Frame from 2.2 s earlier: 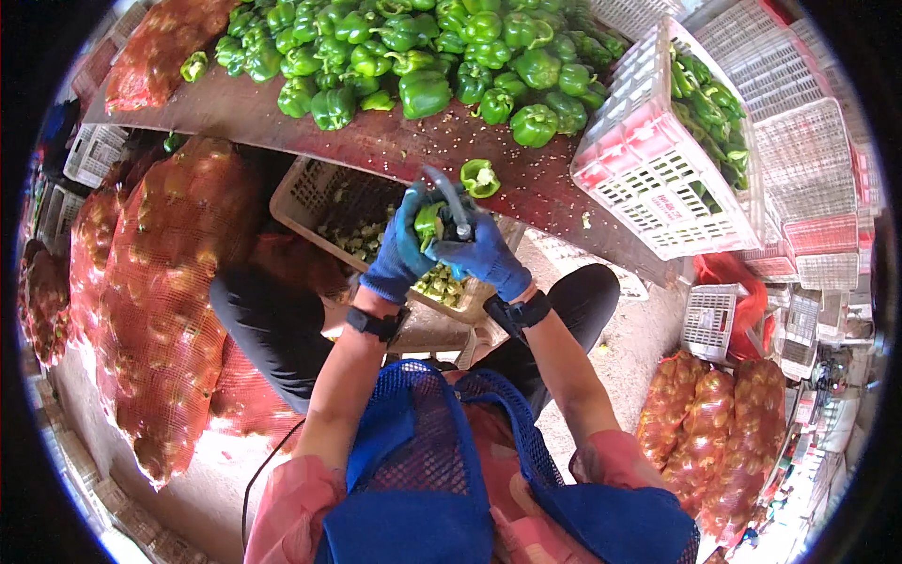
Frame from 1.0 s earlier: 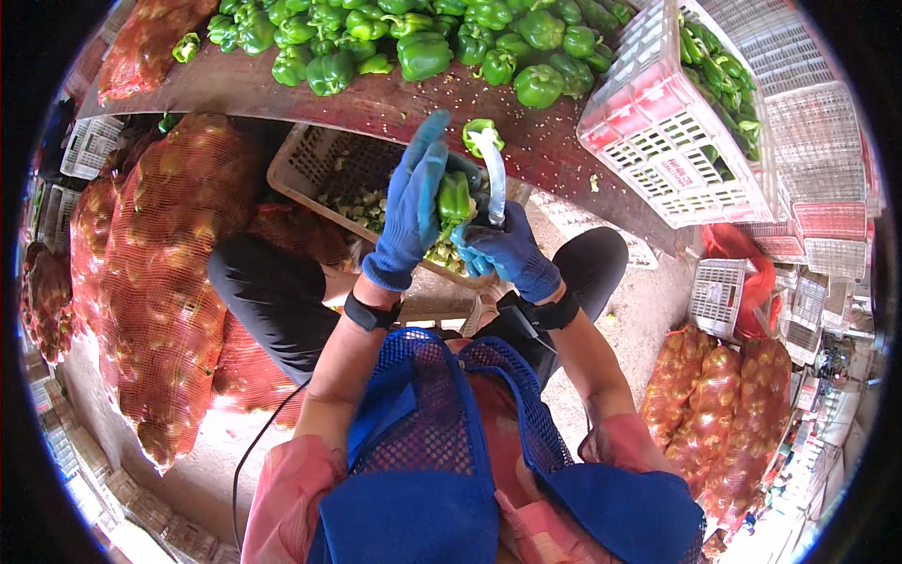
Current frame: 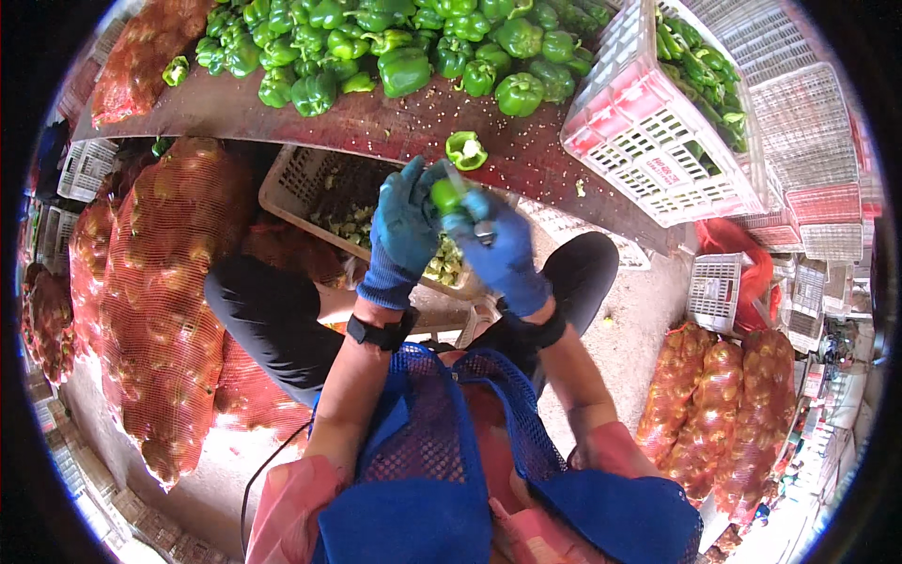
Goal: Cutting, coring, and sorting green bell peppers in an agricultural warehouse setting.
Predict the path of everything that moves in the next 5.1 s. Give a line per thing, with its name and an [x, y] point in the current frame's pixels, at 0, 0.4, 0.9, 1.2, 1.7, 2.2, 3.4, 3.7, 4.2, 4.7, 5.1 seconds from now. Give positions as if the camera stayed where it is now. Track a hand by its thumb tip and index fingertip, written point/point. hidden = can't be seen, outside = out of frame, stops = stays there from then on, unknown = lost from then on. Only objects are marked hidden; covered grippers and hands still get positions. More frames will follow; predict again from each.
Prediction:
curved knife: [465, 200] [446, 175] [431, 154] [437, 150] [433, 194] [463, 164] [482, 195] [765, 89] [560, 197] [552, 241] [451, 160]
green pepper half: [447, 196] [661, 18] hidden hidden hidden hidden hidden hidden hidden hidden hidden
green pepper half: [465, 149] [465, 149] [460, 150] [453, 164] [410, 212] [400, 208] [443, 178] [719, 65] hidden hidden hidden
dark green bell pepper: [313, 93] [313, 93] [313, 93] [313, 93] [313, 93] [313, 93] [313, 93] [313, 93] [325, 91] [430, 150] [427, 156]
left hand: [391, 180]/[423, 159] [397, 190]/[418, 176] [403, 203]/[415, 190] [411, 198]/[409, 175] [402, 174]/[436, 158] [376, 181]/[402, 156] [401, 168]/[428, 154] [291, 99]/[283, 90] [342, 100]/[325, 86] [418, 148]/[413, 134] [423, 158]/[412, 148]
right hand: [462, 218]/[475, 189] [634, 49]/[648, 41] [455, 160]/[454, 153] [449, 174]/[454, 168] [418, 231]/[421, 223] [430, 209]/[429, 201] [461, 197]/[473, 166] [714, 80]/[733, 82] [542, 214]/[551, 195] [541, 245]/[545, 231] [441, 189]/[446, 190]

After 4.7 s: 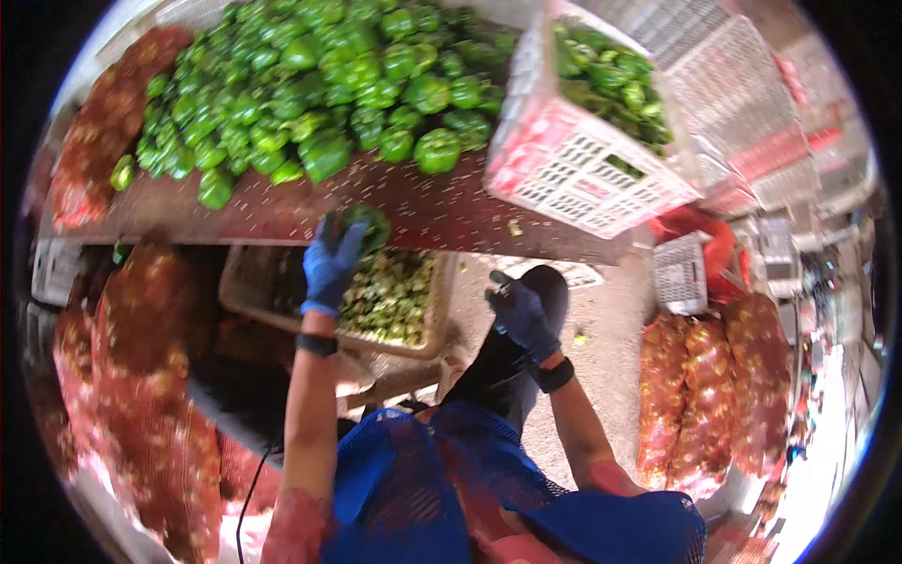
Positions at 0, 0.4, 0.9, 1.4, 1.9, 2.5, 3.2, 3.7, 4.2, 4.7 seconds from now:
curved knife: [500, 286] [389, 233] [380, 241] [364, 242] [356, 236] [364, 258] [395, 233] [383, 211] [389, 237] [405, 240]
dark green bell pepper: [366, 228] [365, 234] [369, 236] [363, 234] [359, 229] [356, 229] [345, 233] [360, 233] [373, 258] [371, 268]
left hand: [355, 228]/[349, 215] [362, 237]/[351, 228] [361, 239]/[341, 235] [353, 239]/[341, 242] [343, 233]/[333, 237] [335, 238]/[330, 233] [326, 236]/[339, 232] [341, 253]/[343, 234] [351, 279]/[354, 260] [357, 276]/[365, 255]
right hand: [490, 294]/[492, 278] [384, 263]/[390, 262] [380, 272]/[384, 268] [359, 269]/[366, 266] [353, 261]/[358, 264] [359, 281]/[370, 277] [386, 262]/[389, 275] [376, 247]/[373, 232] [381, 278]/[374, 268] [395, 276]/[384, 268]

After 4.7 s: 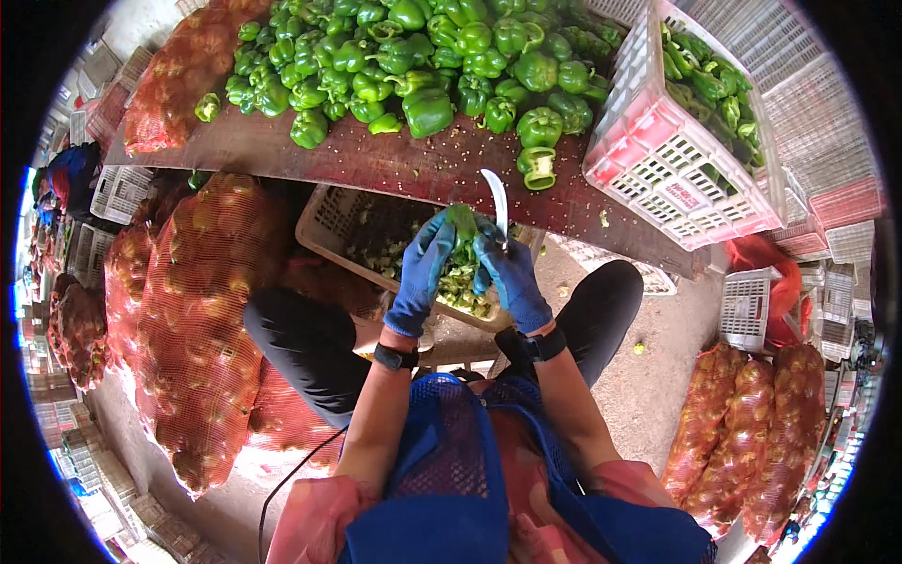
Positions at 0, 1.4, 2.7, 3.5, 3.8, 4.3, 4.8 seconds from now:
curved knife: [499, 206] [488, 250] [534, 221] [491, 223] [480, 233] [450, 248] [779, 60]
dark green bell pepper: [459, 227] [458, 244] [441, 248] [453, 252] [457, 249] [454, 240] [752, 52]
left hand: [444, 232]/[455, 214] [429, 230]/[454, 200] [418, 223]/[455, 198] [430, 231]/[459, 204] [433, 238]/[448, 205] [434, 231]/[455, 206] [447, 233]/[473, 212]
right hand: [483, 240]/[472, 230] [457, 280]/[475, 238] [514, 268]/[506, 242] [459, 267]/[460, 276] [463, 261]/[473, 254] [442, 278]/[460, 245] [731, 58]/[745, 61]

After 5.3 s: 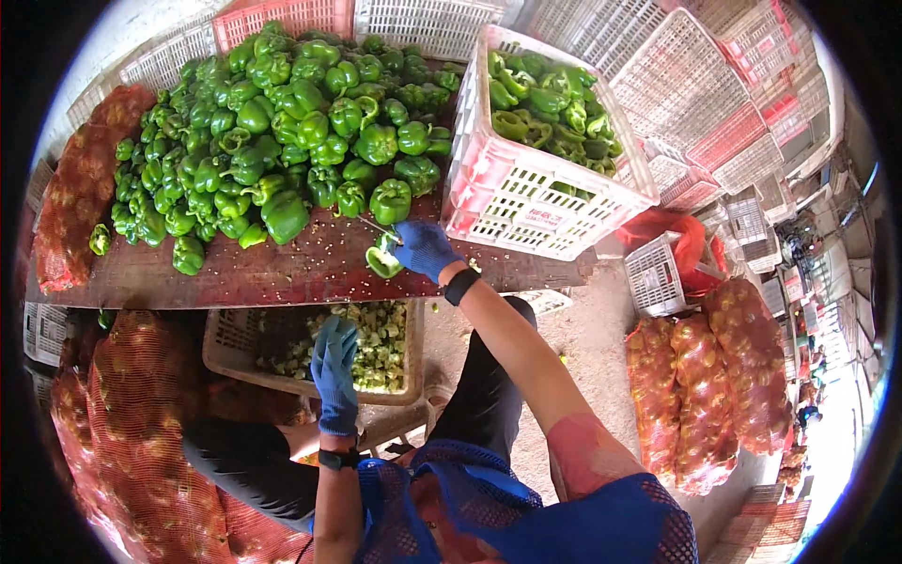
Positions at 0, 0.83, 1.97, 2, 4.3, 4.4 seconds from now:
curved knife: [382, 231] [327, 354] [348, 347] [348, 346] hidden [570, 122]
green pepper half: [385, 257] [307, 343] [331, 371] [333, 372] [383, 292] [497, 141]
left hand: [326, 336]/[332, 317] [286, 338]/[294, 305] [335, 348]/[332, 310] [332, 347]/[332, 311] [288, 346]/[300, 302] [299, 326]/[302, 300]
right hand: [390, 246]/[399, 238] [344, 357]/[326, 327] [353, 381]/[353, 369] [355, 380]/[355, 370] [408, 279]/[410, 262] [518, 147]/[524, 144]

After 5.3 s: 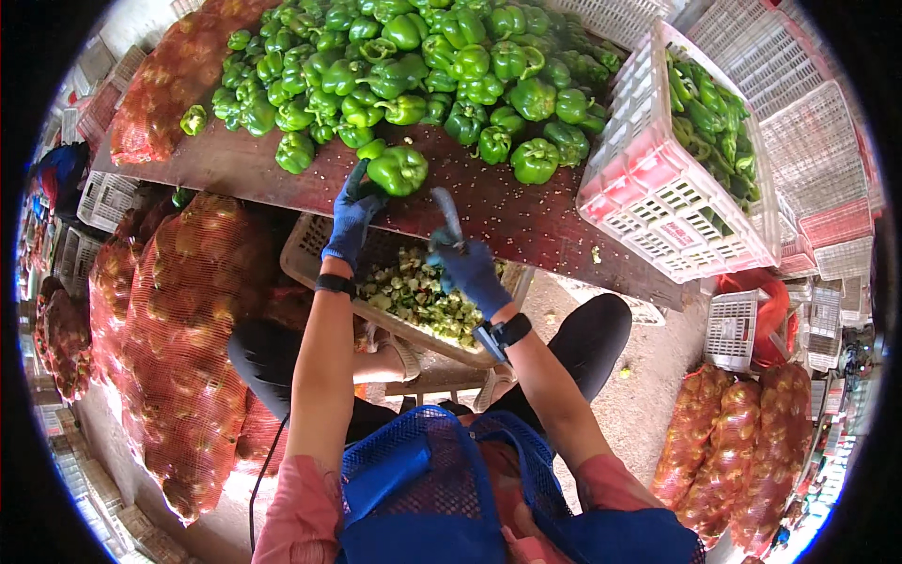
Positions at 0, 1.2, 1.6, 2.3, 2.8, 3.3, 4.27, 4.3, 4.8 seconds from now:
curved knife: [450, 217] [542, 333] [532, 218] [500, 212] [499, 220] [478, 245] [465, 215] [470, 221] [479, 239]
large green bell pepper: [397, 169] [458, 208] [479, 202] [488, 204] [489, 209] [486, 208] [470, 181] [474, 185] [456, 215]
left hand: [380, 195]/[369, 163] [443, 202]/[433, 188] [461, 201]/[455, 186] [477, 209]/[460, 195] [481, 209]/[467, 191] [470, 197]/[466, 196] [467, 160]/[448, 161] [466, 164]/[448, 166] [432, 200]/[435, 201]
right hand: [435, 243]/[436, 249] [550, 350]/[555, 328] [530, 256]/[526, 249] [494, 231]/[494, 238] [490, 242]/[492, 250] [468, 260]/[473, 262] [462, 230]/[467, 239] [461, 238]/[466, 246] [475, 271]/[464, 276]

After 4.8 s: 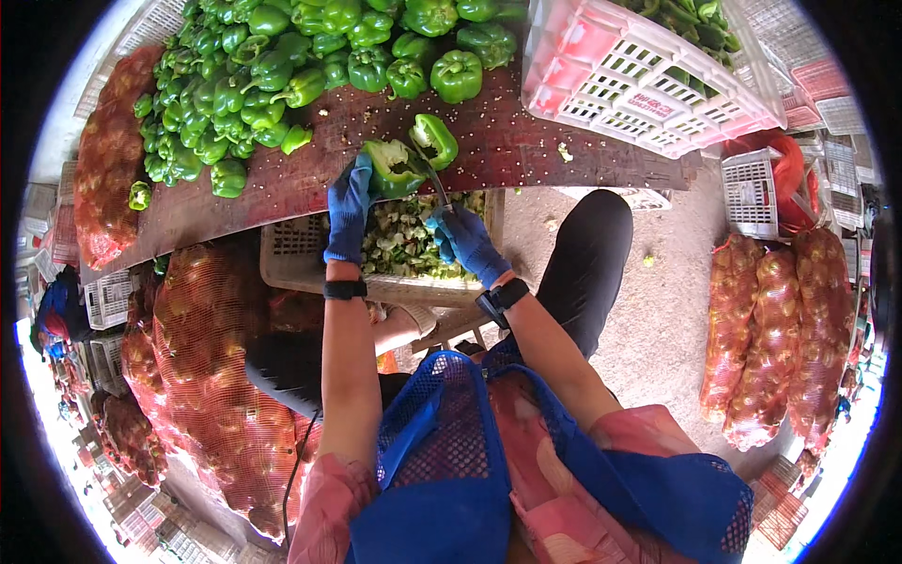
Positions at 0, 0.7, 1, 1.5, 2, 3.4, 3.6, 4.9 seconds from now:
curved knife: [433, 178] [433, 169] [456, 194] [438, 166] [444, 159] [451, 190] [438, 206] hidden
large green bell pepper: [392, 168] [395, 162] [403, 168] [355, 193] [424, 213] [397, 267] [396, 273] outside
left hand: [364, 163]/[372, 159] [398, 168]/[385, 151] [392, 174]/[380, 160] [355, 205]/[344, 187] [421, 247]/[404, 204] [376, 286]/[353, 218] [369, 284]/[361, 219] [389, 274]/[407, 225]
right hand: [440, 212]/[432, 220] [433, 203]/[435, 200] [456, 228]/[452, 237] [443, 191]/[445, 198] [452, 216]/[447, 231] [421, 283]/[423, 240] [417, 291]/[427, 239] outside

